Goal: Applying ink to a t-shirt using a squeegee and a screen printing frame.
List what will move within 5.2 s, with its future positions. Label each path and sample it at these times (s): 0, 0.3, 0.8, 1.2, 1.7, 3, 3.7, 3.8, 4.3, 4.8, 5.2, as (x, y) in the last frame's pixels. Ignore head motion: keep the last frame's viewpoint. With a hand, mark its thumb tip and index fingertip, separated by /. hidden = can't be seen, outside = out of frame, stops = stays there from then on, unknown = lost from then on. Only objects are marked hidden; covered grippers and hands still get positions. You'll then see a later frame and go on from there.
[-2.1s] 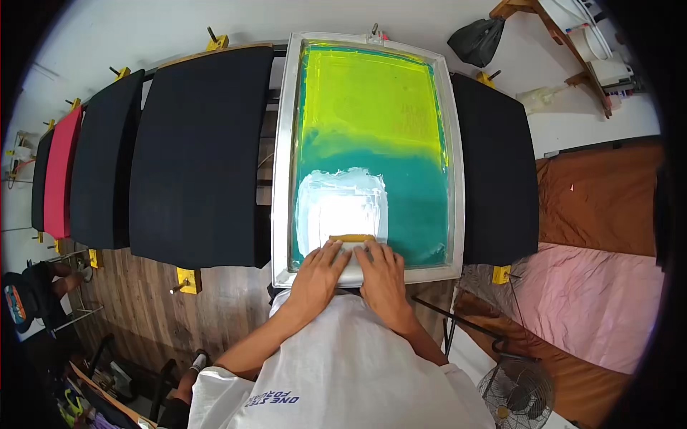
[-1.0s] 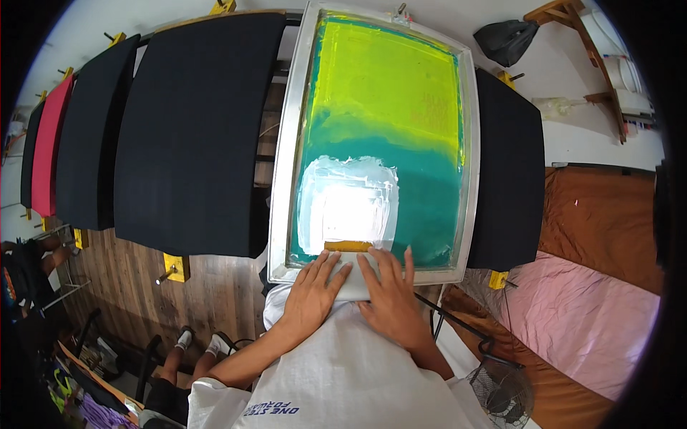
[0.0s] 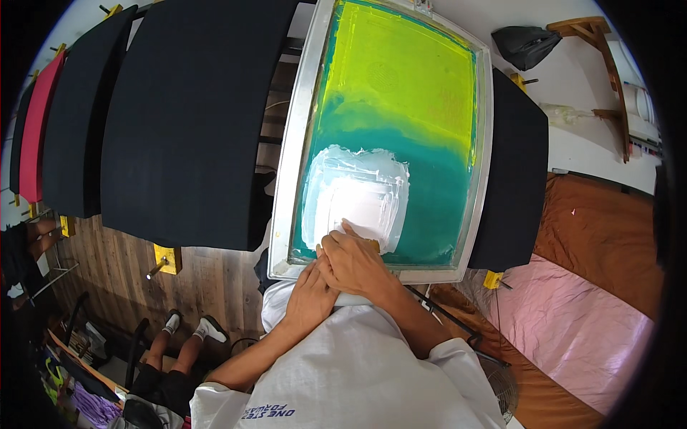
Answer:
right hand: (323, 253)/(328, 251) (322, 252)/(328, 249) (321, 251)/(327, 248) (321, 249)/(327, 246) (322, 251)/(330, 247) (319, 247)/(326, 243) (318, 243)/(327, 241) (318, 243)/(327, 240) (327, 242)/(335, 237) (427, 220)/(432, 228) (454, 172)/(458, 184)

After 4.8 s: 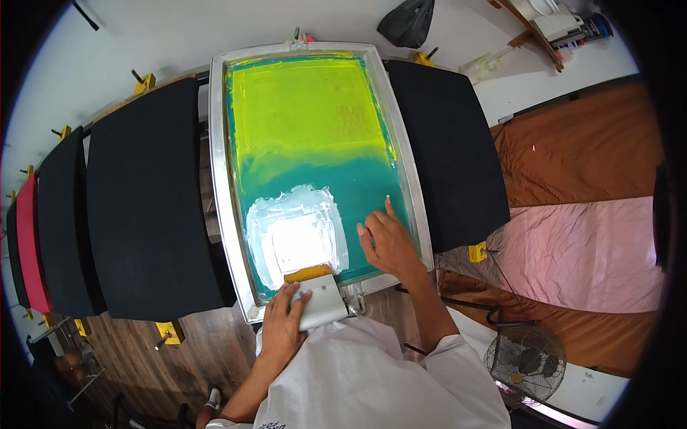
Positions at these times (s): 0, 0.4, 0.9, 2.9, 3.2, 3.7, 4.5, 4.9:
right hand: (363, 229)/(372, 234) (376, 176)/(386, 184) (405, 150)/(403, 167) (397, 116)/(393, 129) (392, 108)/(391, 121) (390, 108)/(388, 122) (406, 128)/(404, 140) (418, 177)/(411, 192)

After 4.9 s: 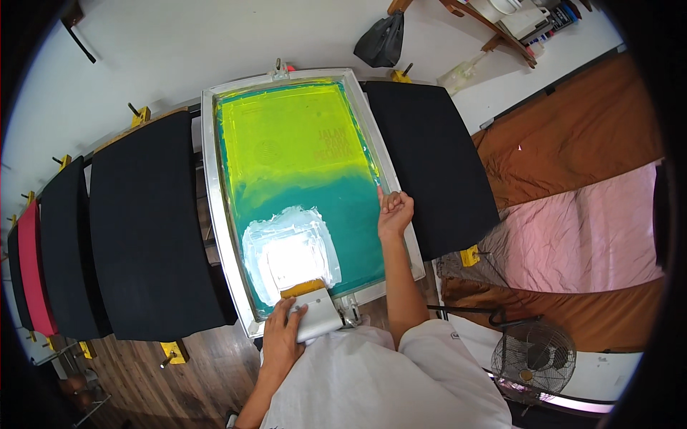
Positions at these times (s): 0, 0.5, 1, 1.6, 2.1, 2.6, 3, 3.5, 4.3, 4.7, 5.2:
right hand: (401, 190)/(396, 205) (401, 199)/(395, 209) (399, 198)/(394, 205) (393, 195)/(387, 206) (402, 188)/(397, 197) (408, 212)/(405, 217) (409, 217)/(406, 220) (418, 211)/(414, 213) (393, 212)/(402, 197) (389, 215)/(394, 201) (332, 295)/(328, 270)

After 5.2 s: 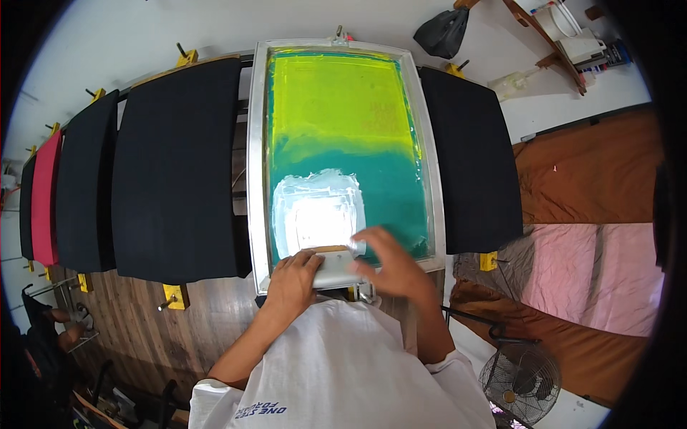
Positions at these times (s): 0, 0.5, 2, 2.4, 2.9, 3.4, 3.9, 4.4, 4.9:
squeegee with metal handle and amber blade: (332, 267) (328, 257) (334, 246) (335, 255) (319, 222) (321, 222) (324, 272) (318, 242) (316, 224)
left hand: (308, 284)/(319, 257) (303, 268)/(319, 246) (307, 262)/(324, 234) (312, 261)/(328, 243) (296, 236)/(312, 212) (295, 230)/(312, 212) (303, 284)/(318, 262) (292, 260)/(309, 233) (290, 232)/(307, 213)
right hand: (356, 264)/(357, 238) (354, 264)/(338, 246) (356, 248)/(340, 233) (356, 266)/(347, 246) (342, 227)/(329, 211) (345, 224)/(330, 210) (350, 280)/(333, 262) (342, 250)/(326, 231) (336, 227)/(324, 210)

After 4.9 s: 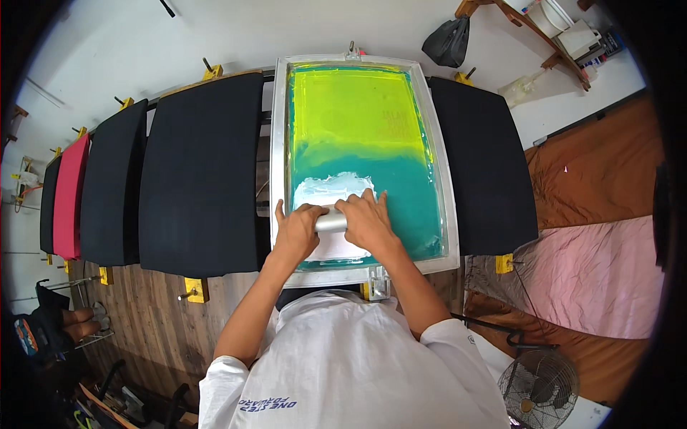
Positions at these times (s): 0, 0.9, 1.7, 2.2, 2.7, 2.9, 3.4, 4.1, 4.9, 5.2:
squeegee with metal handle and amber blade: (332, 221) (338, 261) (337, 248) (335, 270) stops
left hand: (308, 231)/(324, 213) (317, 273)/(333, 253) (311, 260)/(330, 242) (313, 305)/(320, 270) (290, 327)/(284, 321) (283, 334)/(282, 328) (283, 322)/(276, 319) (285, 311)/(273, 308) (292, 311)/(282, 308) (289, 314)/(280, 305)
right hand: (351, 227)/(340, 211) (361, 271)/(348, 252) (357, 263)/(347, 240) (358, 288)/(347, 258) (350, 314)/(335, 294) (311, 306)/(289, 299) (272, 283)/(256, 275) (269, 286)/(255, 269) (267, 300)/(249, 279) (265, 309)/(244, 287)

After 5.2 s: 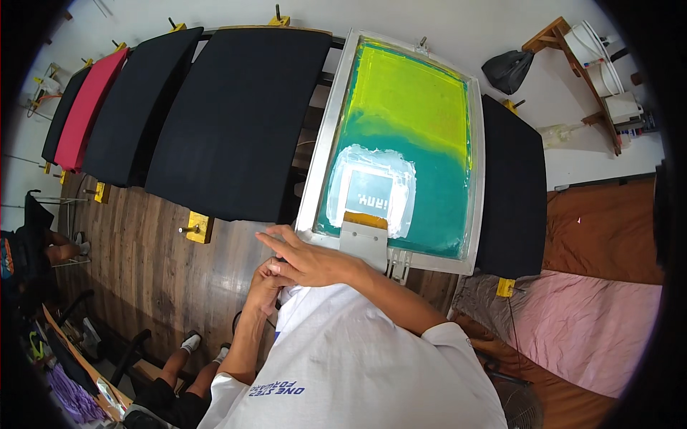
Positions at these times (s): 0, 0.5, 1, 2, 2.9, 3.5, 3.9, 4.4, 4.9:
squeegee with metal handle and amber blade: (364, 239) (364, 239) (364, 239) (364, 239) (364, 239) (361, 240) (365, 238) (372, 199) (383, 185)
left hand: (295, 277)/(288, 265) (284, 276)/(279, 272) (279, 273)/(276, 273) (293, 291)/(289, 282) (288, 281)/(282, 274) (291, 259)/(296, 258) (350, 248)/(365, 221) (345, 208)/(367, 192) (360, 188)/(376, 178)
right hand: (276, 264)/(259, 234) (287, 255)/(280, 222) (284, 273)/(279, 234) (280, 234)/(281, 219) (332, 253)/(326, 226) (375, 268)/(367, 231) (379, 254)/(370, 231) (387, 211)/(378, 197) (398, 199)/(387, 180)

